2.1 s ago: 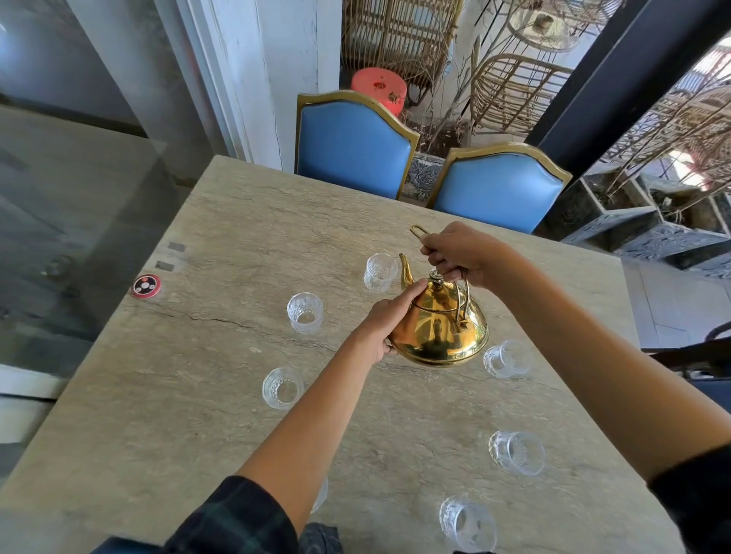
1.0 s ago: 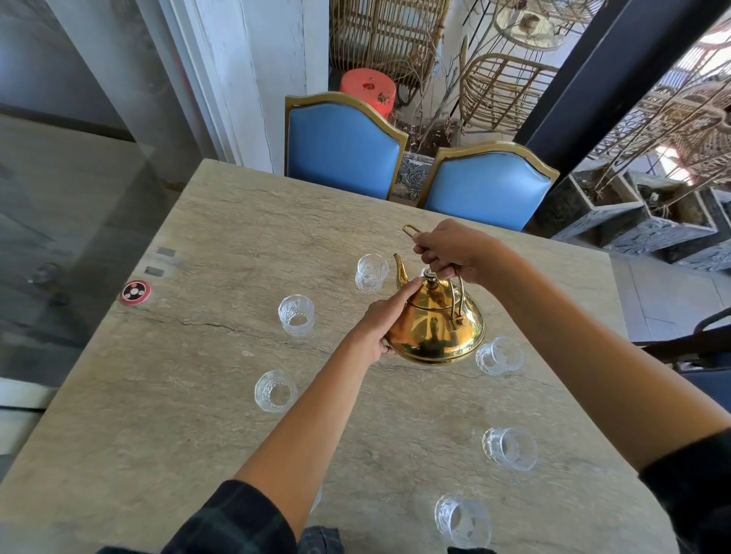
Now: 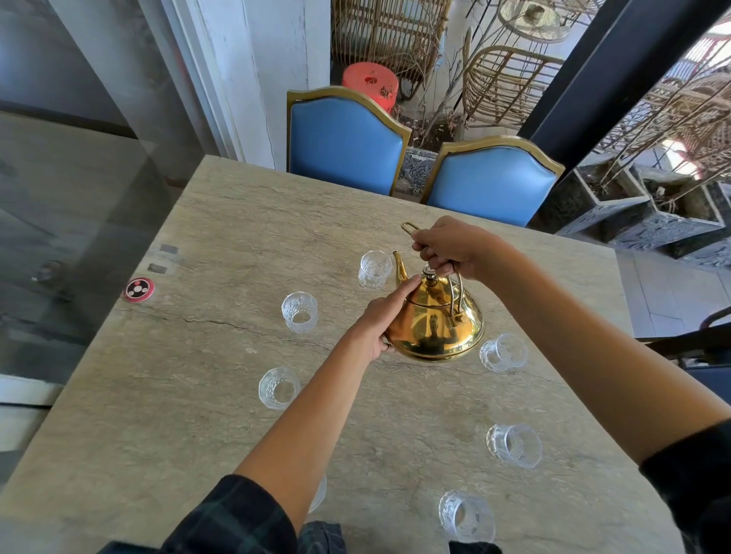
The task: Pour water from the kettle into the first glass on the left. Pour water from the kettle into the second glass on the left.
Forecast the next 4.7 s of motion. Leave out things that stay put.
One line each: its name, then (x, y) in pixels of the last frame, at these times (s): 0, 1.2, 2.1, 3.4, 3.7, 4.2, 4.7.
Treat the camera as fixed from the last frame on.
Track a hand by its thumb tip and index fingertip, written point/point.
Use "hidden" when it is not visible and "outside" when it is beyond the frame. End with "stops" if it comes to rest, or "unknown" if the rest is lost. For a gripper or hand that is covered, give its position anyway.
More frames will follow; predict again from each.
gold metal kettle: (433, 315) (430, 315) (429, 317) (363, 374) (359, 372) (364, 372) (366, 371)
left hand: (424, 278)/(416, 307) (424, 276)/(411, 306) (419, 283)/(413, 308) (348, 337)/(346, 355) (341, 335)/(342, 355) (344, 336)/(347, 358) (344, 333)/(348, 354)
right hand: (416, 241)/(417, 252) (413, 242)/(413, 253) (412, 245)/(413, 258) (323, 303)/(326, 325) (317, 303)/(319, 321) stops

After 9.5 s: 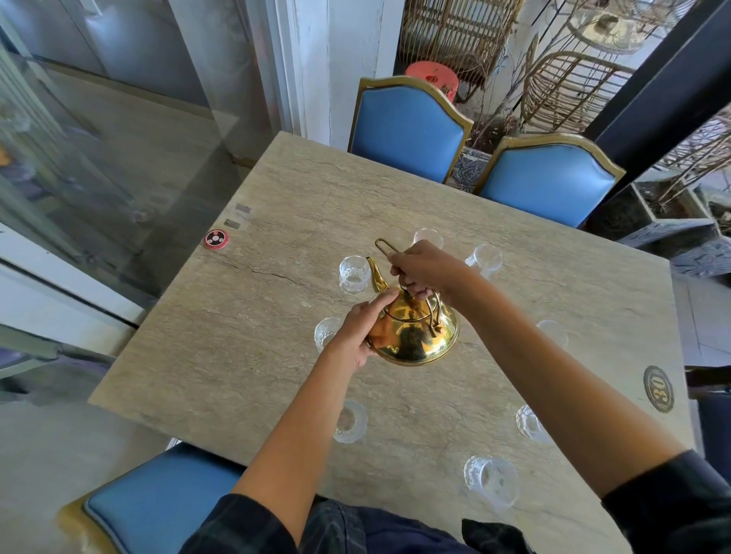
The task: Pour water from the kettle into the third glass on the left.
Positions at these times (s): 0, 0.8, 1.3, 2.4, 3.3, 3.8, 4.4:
gold metal kettle: (411, 323) (427, 394) (421, 407) (425, 399) stops
left hand: (401, 290)/(397, 307) (403, 355)/(407, 373) (391, 368)/(394, 387) (395, 360)/(397, 372) stops
right hand: (391, 258)/(394, 276) (383, 321)/(393, 344) (367, 337)/(379, 360) (370, 329)/(382, 351) stops

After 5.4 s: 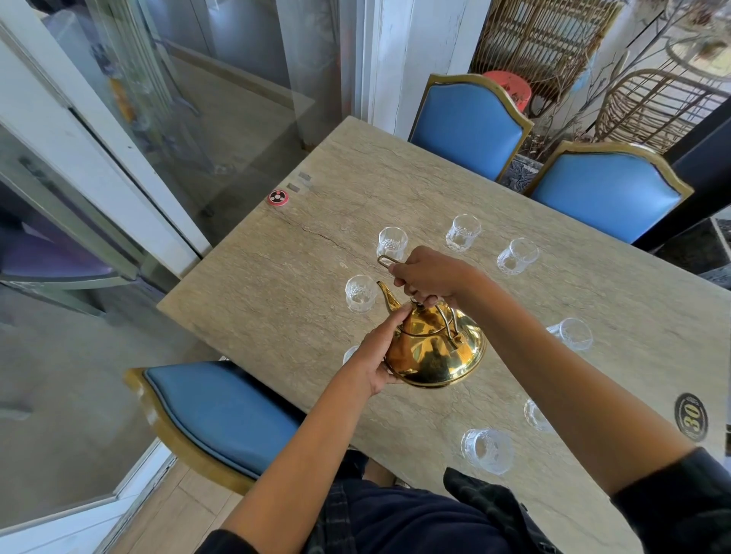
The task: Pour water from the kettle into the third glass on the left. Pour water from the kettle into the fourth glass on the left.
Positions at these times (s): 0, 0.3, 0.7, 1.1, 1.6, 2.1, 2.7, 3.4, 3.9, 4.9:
gold metal kettle: (432, 342) (432, 341) (428, 341) (419, 344) (435, 383) (446, 443) (442, 446) (444, 443) stops
left hand: (412, 306)/(412, 324) (409, 306)/(409, 323) (407, 305)/(409, 324) (404, 312)/(405, 328) (430, 342)/(397, 347) (429, 396)/(405, 409) (420, 400)/(408, 413) (414, 402)/(414, 415) (415, 399)/(415, 413) (416, 397)/(418, 410)
right hand: (392, 268)/(399, 287) (391, 268)/(398, 286) (390, 268)/(396, 286) (393, 276)/(397, 298) (420, 312)/(427, 341) (416, 364)/(423, 398) (397, 365)/(405, 397) (395, 363)/(402, 393) stops

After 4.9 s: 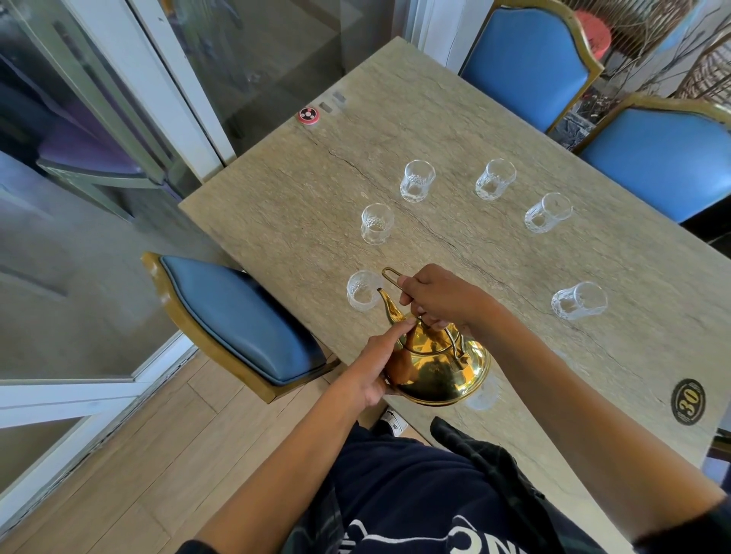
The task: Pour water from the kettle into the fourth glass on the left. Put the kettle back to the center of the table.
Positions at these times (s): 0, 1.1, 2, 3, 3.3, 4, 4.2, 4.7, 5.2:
gold metal kettle: (436, 361) (443, 360) (446, 362) (445, 357) (441, 357) (421, 360) (418, 356) (437, 327) (460, 318)
left hand: (413, 320)/(413, 336) (424, 319)/(410, 333) (422, 323)/(408, 337) (419, 317)/(411, 331) (421, 315)/(405, 332) (409, 323)/(402, 337) (412, 319)/(389, 326) (448, 294)/(413, 282) (474, 285)/(433, 277)
right hand: (399, 275)/(403, 306) (403, 274)/(408, 305) (403, 276)/(409, 308) (401, 271)/(408, 302) (398, 273)/(403, 304) (398, 284)/(400, 315) (403, 281)/(404, 315) (451, 261)/(441, 289) (493, 273)/(475, 291)

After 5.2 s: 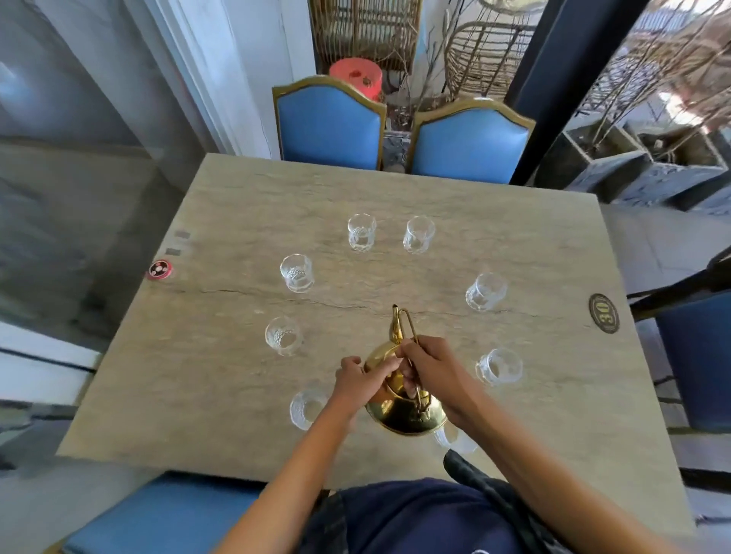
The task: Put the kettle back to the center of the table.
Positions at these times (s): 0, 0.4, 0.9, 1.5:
gold metal kettle: (405, 392) (390, 373) (385, 338) (388, 312)
left hand: (399, 354)/(363, 355) (389, 347)/(364, 354) (381, 321)/(361, 321) (385, 297)/(368, 299)
right hand: (406, 344)/(401, 367) (395, 339)/(389, 356) (392, 309)/(382, 319) (392, 283)/(383, 295)

